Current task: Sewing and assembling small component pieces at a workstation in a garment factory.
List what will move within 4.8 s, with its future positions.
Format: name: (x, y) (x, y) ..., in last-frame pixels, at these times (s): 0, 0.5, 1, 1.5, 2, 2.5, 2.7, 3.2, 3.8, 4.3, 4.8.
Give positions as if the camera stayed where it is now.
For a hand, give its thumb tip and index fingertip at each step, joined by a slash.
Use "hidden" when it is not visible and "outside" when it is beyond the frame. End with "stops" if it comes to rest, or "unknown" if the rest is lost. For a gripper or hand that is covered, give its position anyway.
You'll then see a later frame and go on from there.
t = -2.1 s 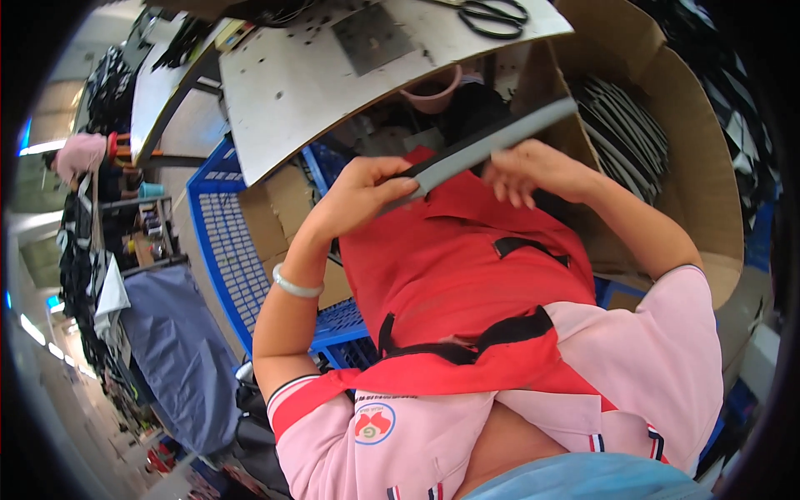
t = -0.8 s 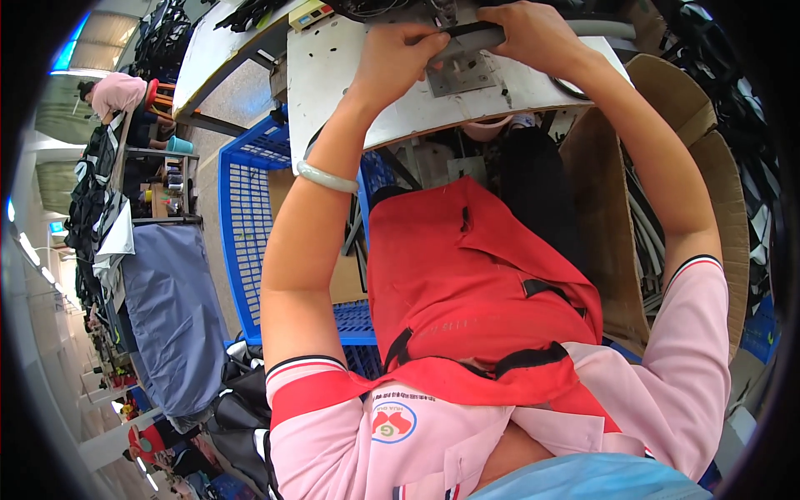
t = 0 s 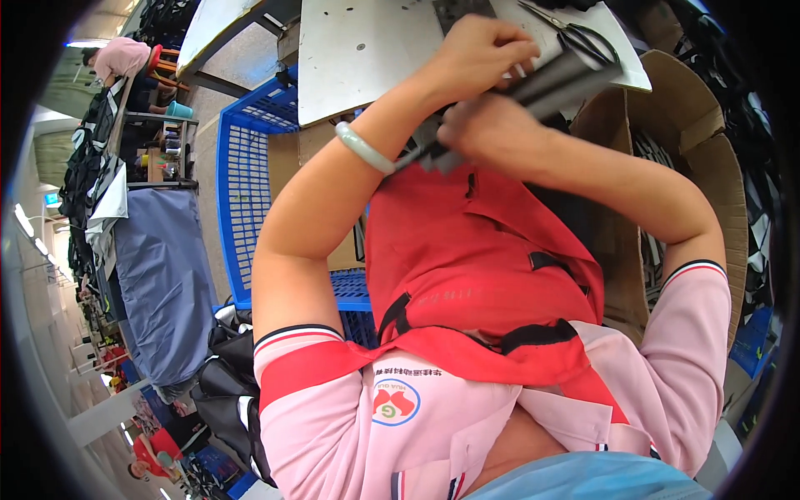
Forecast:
chain of linked grey and black strips: (500, 87) (442, 56) (459, 17) (438, 10) (512, 71) (448, 49) (441, 45) (451, 17) (419, 21) (411, 171) (446, 46)
bundle of grey and black strips: (562, 85) (586, 37) (593, 21) outside (553, 94) (589, 29) (598, 12) (579, 3) outside (545, 133) (599, 30)
left hand: (530, 54)/(523, 61) (469, 42)/(467, 48) (470, 7)/(467, 9) outside/(455, 2) (524, 45)/(518, 50) (463, 34)/(465, 33) (469, 22)/(475, 26) (464, 6)/(462, 6) outside (481, 68)/(487, 87) (461, 30)/(463, 36)
right hand: (473, 144)/(467, 135) (548, 45)/(542, 12) (540, 24)/(548, 1) (527, 5)/outside (468, 129)/(464, 121) (573, 50)/(571, 3) (582, 37)/outside (563, 26)/outside (579, 21)/outside (502, 141)/(489, 123) (588, 48)/outside

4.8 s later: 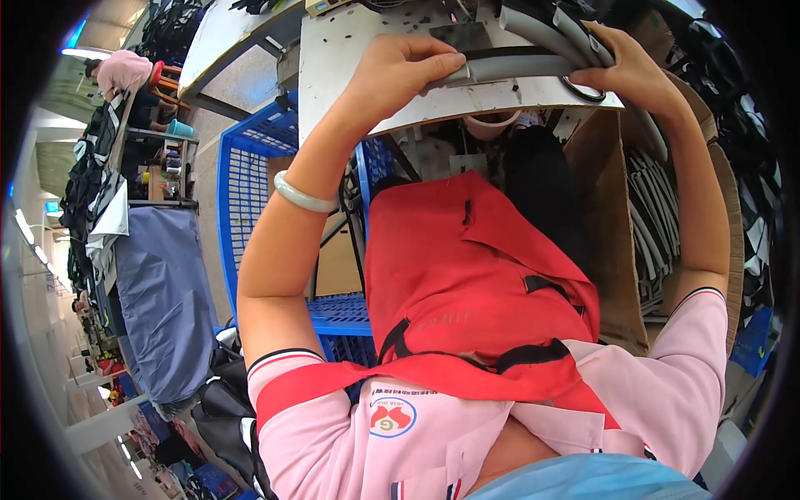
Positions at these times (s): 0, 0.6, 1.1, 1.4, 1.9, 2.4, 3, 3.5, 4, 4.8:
chain of linked grey and black strips: (444, 76) (447, 44) (395, 73) (517, 117) (456, 128) (447, 54) (440, 36) (437, 30) (366, 101) (371, 91)
bundle of grey and black strips: (592, 52) (596, 41) (609, 40) (547, 159) (593, 106) (592, 61) (594, 49) (602, 70) (604, 195) (678, 219)
left hand: (459, 62)/(461, 67) (462, 30)/(462, 33) (419, 16)/(424, 26) (537, 81)/(532, 83) (460, 111)/(461, 126) (451, 49)/(441, 50) (439, 28)/(438, 27) (431, 24)/(429, 25) (371, 86)/(367, 91) (371, 78)/(364, 79)
right hand: (582, 73)/(584, 20) (567, 56)/(567, 28) (583, 46)/(592, 17) (470, 176)/(464, 166) (580, 121)/(581, 68) (566, 62)/(568, 27) (559, 44)/(562, 32) (557, 45)/(559, 38) (585, 170)/(563, 165) (664, 230)/(673, 212)

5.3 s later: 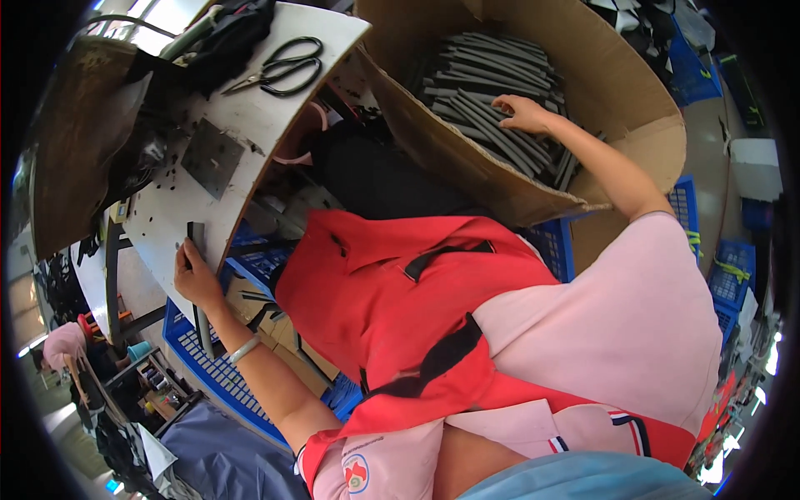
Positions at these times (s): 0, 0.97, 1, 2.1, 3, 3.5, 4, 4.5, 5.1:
chain of linked grey and black strips: (196, 246) (297, 274) (293, 278) (206, 182) (188, 161) (242, 223) (228, 238) (191, 196) (177, 192)
bundle of grey and black strips: hidden hidden hidden hidden hidden (263, 197) (287, 105) (246, 78) (231, 82)
left hand: (187, 240)/(186, 241) (285, 285)/(295, 286) (283, 285)/(294, 285) (193, 186)/(199, 182) (178, 152)/(185, 148) (212, 178)/(217, 178) (222, 231)/(237, 233) (184, 196)/(191, 195) (171, 192)/(177, 189)
right hand: (502, 126)/(494, 104) (336, 234)/(352, 237) (345, 247)/(371, 249) (241, 125)/(219, 112) (214, 113)/(204, 95) (280, 255)/(265, 256) (273, 148)/(242, 131) (232, 127)/(221, 98) (224, 123)/(211, 91)

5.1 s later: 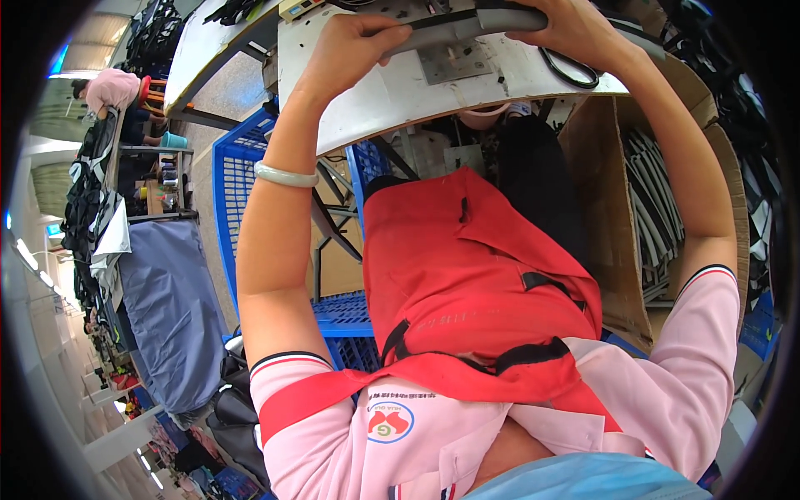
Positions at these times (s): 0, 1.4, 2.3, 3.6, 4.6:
chain of linked grey and black strips: (410, 37) (429, 98) (425, 32) (370, 104) (408, 201)
bundle of grey and black strips: (550, 21) (543, 71) (540, 11) (557, 50) (505, 147)
left hand: (408, 32)/(405, 35) (428, 89)/(427, 96) (424, 18)/(423, 31) (384, 61)/(384, 63) (436, 156)/(433, 181)
right hand: (518, 39)/(520, 5) (541, 84)/(533, 30) (528, 33)/outside (558, 63)/(549, 23) (517, 142)/(495, 113)

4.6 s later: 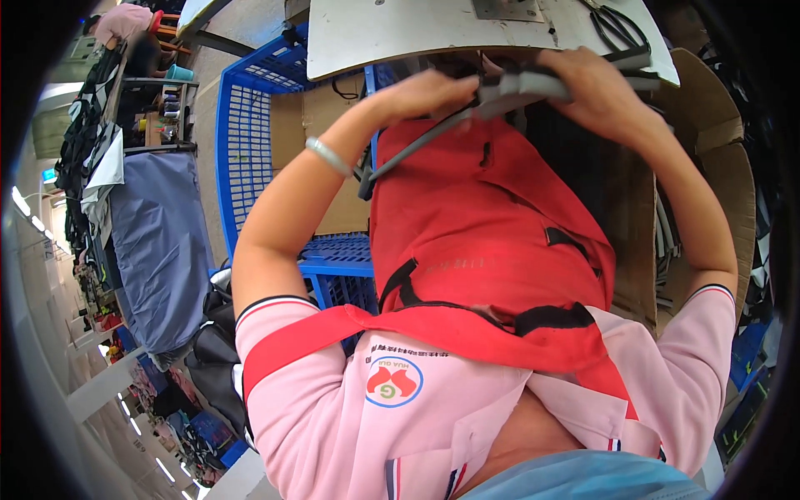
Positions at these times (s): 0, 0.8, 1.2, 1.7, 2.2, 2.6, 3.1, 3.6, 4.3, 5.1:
black-handled scissors: (610, 24) (610, 24) (610, 24) (610, 24) (610, 24) (610, 24) (608, 23) (541, 74) (546, 81) (610, 9)
chain of linked grey and black strips: (438, 129) outside outside outside (382, 28) (392, 20) (417, 26) (441, 52) (479, 65) outside
bundle of grey and black strips: (556, 85) outside outside (706, 92) (709, 213) (644, 202) (672, 188) stops
left hand: (475, 89)/(465, 115) outside outside outside (388, 6)/(391, 11) (394, 4)/(394, 8) (418, 11)/(416, 13) (449, 26)/(455, 29) (483, 49)/(485, 49) outside
right hand: (558, 92)/(542, 60) (598, 15)/outside (593, 0)/outside (664, 14)/(660, 9) (712, 176)/(704, 159) (648, 203)/(665, 190) (620, 36)/(616, 13) (535, 106)/(549, 73) (534, 112)/(550, 85) (617, 21)/(619, 10)

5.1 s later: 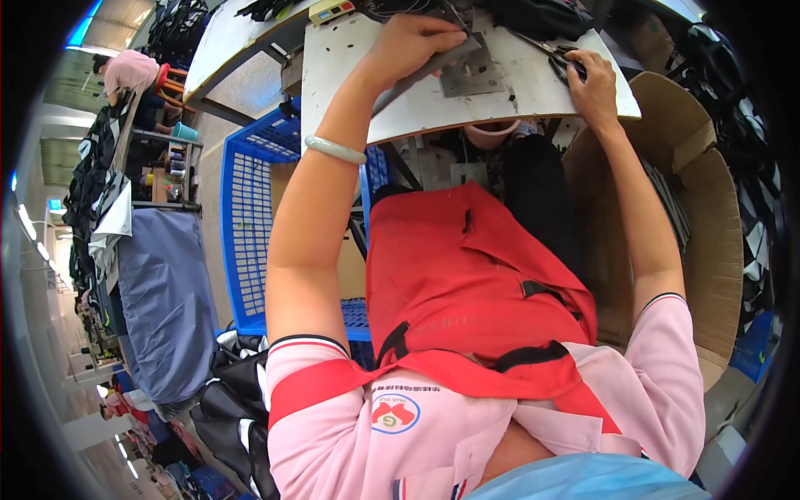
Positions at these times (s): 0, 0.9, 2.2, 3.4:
chain of linked grey and black strips: (438, 61) (449, 208) (452, 71) (381, 71)
small bundle of grey strips: hidden hidden (584, 66) (616, 61)
left hand: (460, 39)/(458, 38) (466, 187)/(463, 212) (451, 68)/(442, 66) (396, 34)/(398, 45)
right hand: (571, 65)/(572, 52) (542, 244)/(549, 252) (515, 72)/(513, 47) (517, 27)/(522, 17)

